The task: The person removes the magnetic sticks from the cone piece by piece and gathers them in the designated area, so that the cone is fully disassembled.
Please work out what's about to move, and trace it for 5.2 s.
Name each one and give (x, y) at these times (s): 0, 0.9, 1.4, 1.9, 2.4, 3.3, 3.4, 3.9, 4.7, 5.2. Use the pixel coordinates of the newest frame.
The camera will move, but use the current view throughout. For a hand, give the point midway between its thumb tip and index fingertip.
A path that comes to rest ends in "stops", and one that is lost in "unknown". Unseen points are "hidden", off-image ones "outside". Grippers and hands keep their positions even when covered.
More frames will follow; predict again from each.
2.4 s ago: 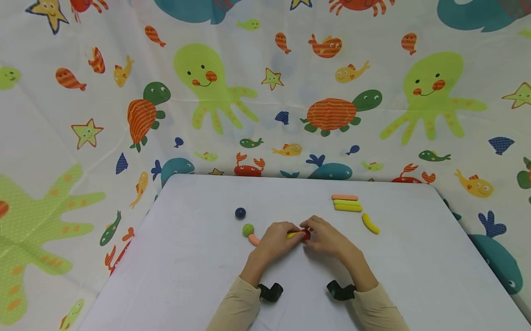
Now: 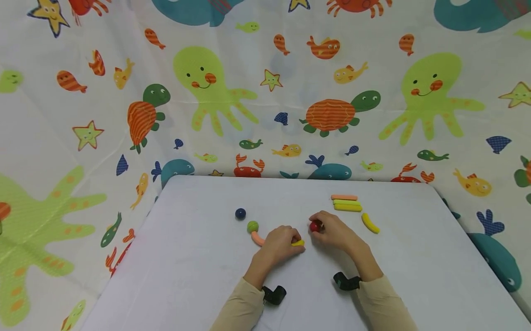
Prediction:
red magnetic ball: (314, 226) (343, 197) (357, 191) (364, 193) (367, 195) stops
left hand: (297, 247) (297, 246) (297, 246) (297, 246) (297, 246) (298, 247) (297, 247) (297, 246) (289, 233) (276, 232)
right hand: (307, 229) (335, 200) (350, 192) (358, 195) (361, 197) (363, 198) (363, 197) (365, 193) (343, 195) (321, 205)

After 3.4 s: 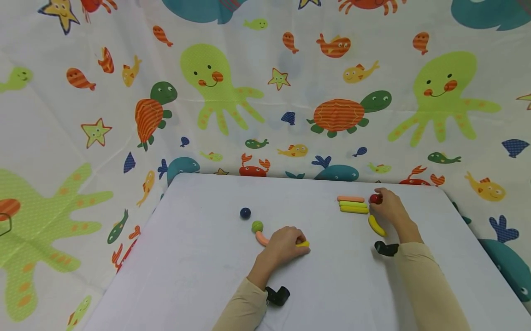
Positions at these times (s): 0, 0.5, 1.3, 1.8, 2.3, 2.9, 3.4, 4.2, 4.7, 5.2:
left hand: (302, 248) (302, 248) (294, 234) (281, 232) (279, 241) (283, 244) (287, 245) stops
right hand: (371, 199) (372, 195) (350, 196) (327, 206) (308, 222) (291, 242) (291, 250) (294, 249) (298, 247) (302, 248)

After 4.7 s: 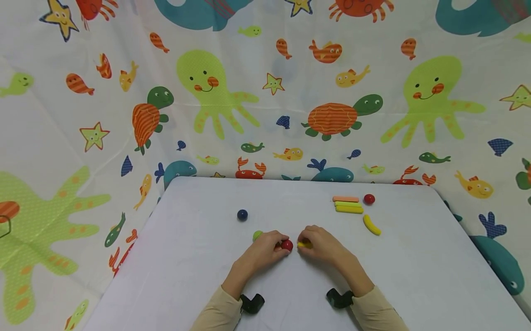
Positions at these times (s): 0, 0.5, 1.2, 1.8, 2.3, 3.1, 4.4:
curved yellow magnetic stick: (304, 246) (307, 245) (320, 225) (342, 220) (351, 220) (361, 220) hidden
left hand: (284, 246) (284, 246) (284, 247) (284, 246) (284, 247) (285, 247) (272, 237)
right hand: (295, 248) (298, 249) (313, 229) (337, 221) (347, 222) (358, 220) (349, 213)

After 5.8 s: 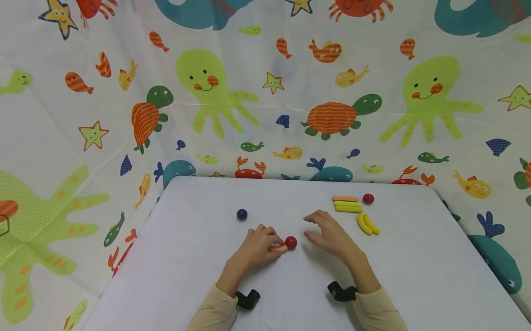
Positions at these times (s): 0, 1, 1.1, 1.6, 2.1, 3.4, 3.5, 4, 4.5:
red magnetic ball: (290, 243) (298, 245) (298, 246) (299, 246) (300, 245) (302, 243) (304, 241) (315, 222) (336, 211)
right hand: (300, 228) (286, 250) (287, 252) (289, 252) (289, 252) (294, 248) (295, 246) (307, 226) (329, 213)

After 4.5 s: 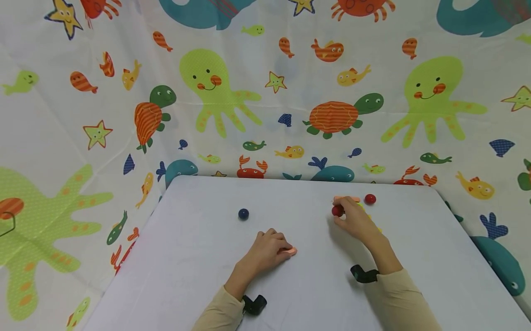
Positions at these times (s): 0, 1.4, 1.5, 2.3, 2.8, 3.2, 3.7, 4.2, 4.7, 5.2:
red magnetic ball: (338, 211) (378, 207) (378, 207) stops
left hand: (289, 253) (289, 253) (289, 253) (288, 252) (288, 252) (288, 252) (289, 252) (288, 252) (283, 250) (270, 243)
right hand: (330, 213) (372, 207) (373, 208) (373, 208) (372, 208) (371, 208) (373, 208) (372, 200) (353, 198) (332, 206)

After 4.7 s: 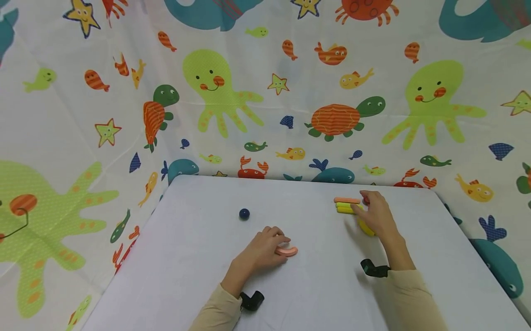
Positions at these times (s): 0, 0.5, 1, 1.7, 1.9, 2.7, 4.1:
curved pink magnetic stick: (286, 253) (285, 252) (292, 246) (294, 245) (296, 245) (297, 246) (305, 242)
green magnetic ball: hidden (272, 243) (276, 241) (282, 242) (283, 242) (286, 244) (253, 225)
left hand: (284, 251) (271, 244) (275, 243) (281, 243) (282, 243) (283, 246) (249, 226)
right hand: (354, 200) (333, 207) (314, 218) (295, 237) (292, 244) (288, 249) (297, 243)

